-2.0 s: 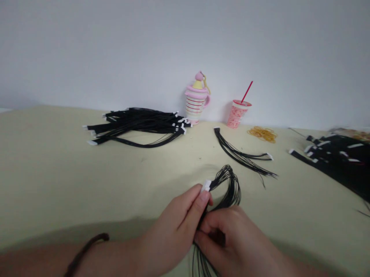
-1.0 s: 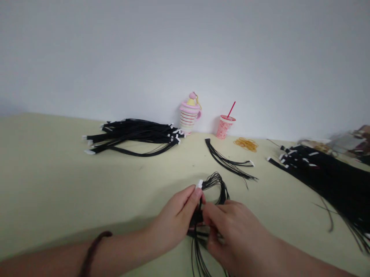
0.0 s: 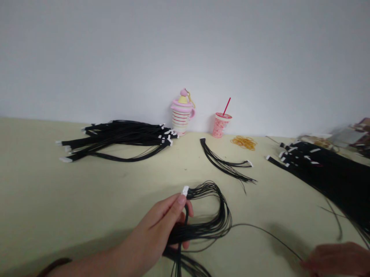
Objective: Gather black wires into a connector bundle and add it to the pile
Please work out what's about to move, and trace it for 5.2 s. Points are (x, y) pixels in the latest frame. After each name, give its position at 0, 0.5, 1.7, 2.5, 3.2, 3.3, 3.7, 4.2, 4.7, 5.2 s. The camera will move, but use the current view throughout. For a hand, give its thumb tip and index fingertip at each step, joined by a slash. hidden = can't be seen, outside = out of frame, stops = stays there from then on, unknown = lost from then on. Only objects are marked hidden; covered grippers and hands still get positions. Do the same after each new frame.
black wire bundle with white connectors: (211, 228) (215, 233) (201, 238) (200, 241) (197, 240) (197, 241) (198, 241) stops
left hand: (188, 196)/(192, 215) (186, 193)/(190, 216) (186, 189)/(185, 220) (189, 193)/(186, 227) stops

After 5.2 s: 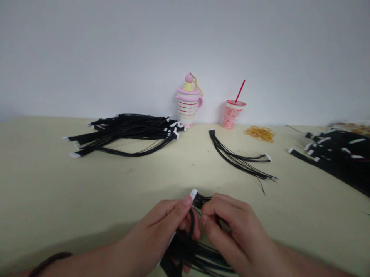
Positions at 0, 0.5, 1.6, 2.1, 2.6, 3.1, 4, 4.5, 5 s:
black wire bundle with white connectors: (208, 258) (209, 259) (218, 229) (202, 239) (202, 245) (198, 241) (194, 251) (218, 251) (221, 249)
right hand: (208, 223)/(206, 238) (206, 222)/(202, 238) (226, 179)/(227, 183) unknown

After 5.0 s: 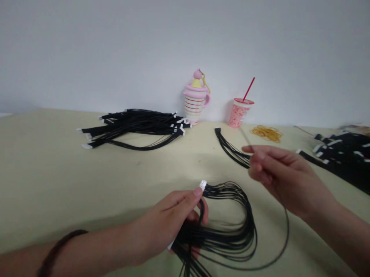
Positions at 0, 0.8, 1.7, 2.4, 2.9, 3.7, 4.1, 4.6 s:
black wire bundle with white connectors: (228, 239) (216, 236) (217, 236) (215, 236) (216, 237) (216, 238) (218, 241) (218, 243)
right hand: (254, 155)/(247, 152) (231, 222)/(241, 232) (231, 223)/(243, 232) (231, 221)/(243, 231) (230, 221)/(242, 230) (231, 223)/(242, 232) (218, 208)/(223, 220) (211, 211)/(213, 223)

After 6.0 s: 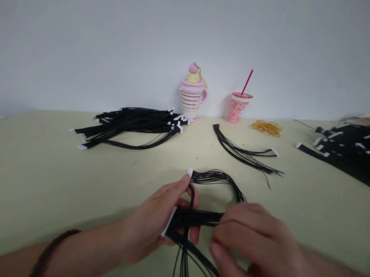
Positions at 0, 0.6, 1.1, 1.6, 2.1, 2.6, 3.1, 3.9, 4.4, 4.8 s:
black wire bundle with white connectors: (209, 219) (213, 212) (214, 211) (221, 215) (222, 217) (214, 239) (215, 248) (214, 250) (216, 254) (216, 257)
left hand: (193, 176)/(197, 210) (191, 174)/(195, 204) (193, 175)/(197, 205) (192, 174)/(197, 207) (192, 174)/(197, 208) (200, 184)/(199, 225) (206, 190)/(201, 235) (203, 188)/(201, 235) (206, 194)/(201, 239) (211, 199)/(199, 242)
right hand: (217, 241)/(216, 249) (204, 244)/(191, 251) (239, 211)/(234, 210) (258, 149)/(257, 146) (239, 154)/(234, 157) (213, 212)/(211, 227) (213, 214)/(210, 233) (213, 215)/(209, 231) (213, 217)/(214, 236) (211, 220)/(206, 238)

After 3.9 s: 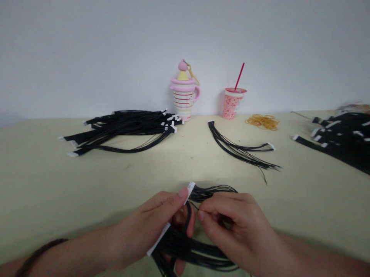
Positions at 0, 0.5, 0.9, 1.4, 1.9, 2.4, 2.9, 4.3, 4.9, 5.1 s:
black wire bundle with white connectors: (205, 254) (206, 258) (205, 262) (218, 249) (216, 230) (198, 218) (193, 216) (205, 261) (206, 261) (204, 265)
left hand: (193, 190)/(192, 238) (196, 196)/(192, 243) (200, 201)/(189, 247) (191, 186)/(190, 228) (191, 186)/(192, 230) (177, 173)/(187, 207) (177, 172)/(186, 205) (188, 184)/(190, 219) (191, 188)/(188, 229) (192, 191)/(188, 231)
right hand: (204, 216)/(200, 233) (204, 219)/(205, 239) (202, 222)/(196, 241) (214, 199)/(205, 185) (219, 175)/(219, 172) (201, 275)/(187, 270) (206, 259)/(220, 264) (205, 224)/(212, 237) (208, 216)/(210, 234) (207, 221)/(207, 241)

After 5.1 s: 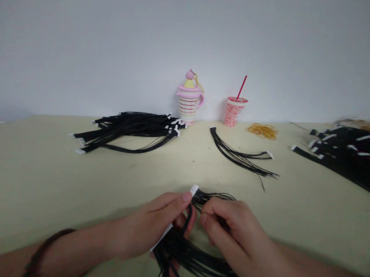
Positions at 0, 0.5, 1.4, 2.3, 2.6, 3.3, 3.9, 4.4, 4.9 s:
black wire bundle with white connectors: (205, 262) (204, 262) (223, 259) outside (232, 275) (208, 189) (140, 171) (128, 160) (135, 167)
left hand: (196, 193)/(190, 231) (196, 196)/(190, 233) (199, 208)/(199, 211) (209, 200)/(196, 213) (204, 200)/(198, 203) (157, 144)/(154, 147) (75, 100)/(83, 103) (70, 116)/(76, 118) (84, 116)/(91, 118)
right hand: (208, 221)/(208, 240) (206, 224)/(203, 237) (204, 194)/(205, 200) (222, 183)/(226, 189) (239, 173)/(248, 182) (290, 181)/(290, 175) (191, 229)/(195, 227) (177, 203)/(162, 201) (173, 203)/(172, 207)

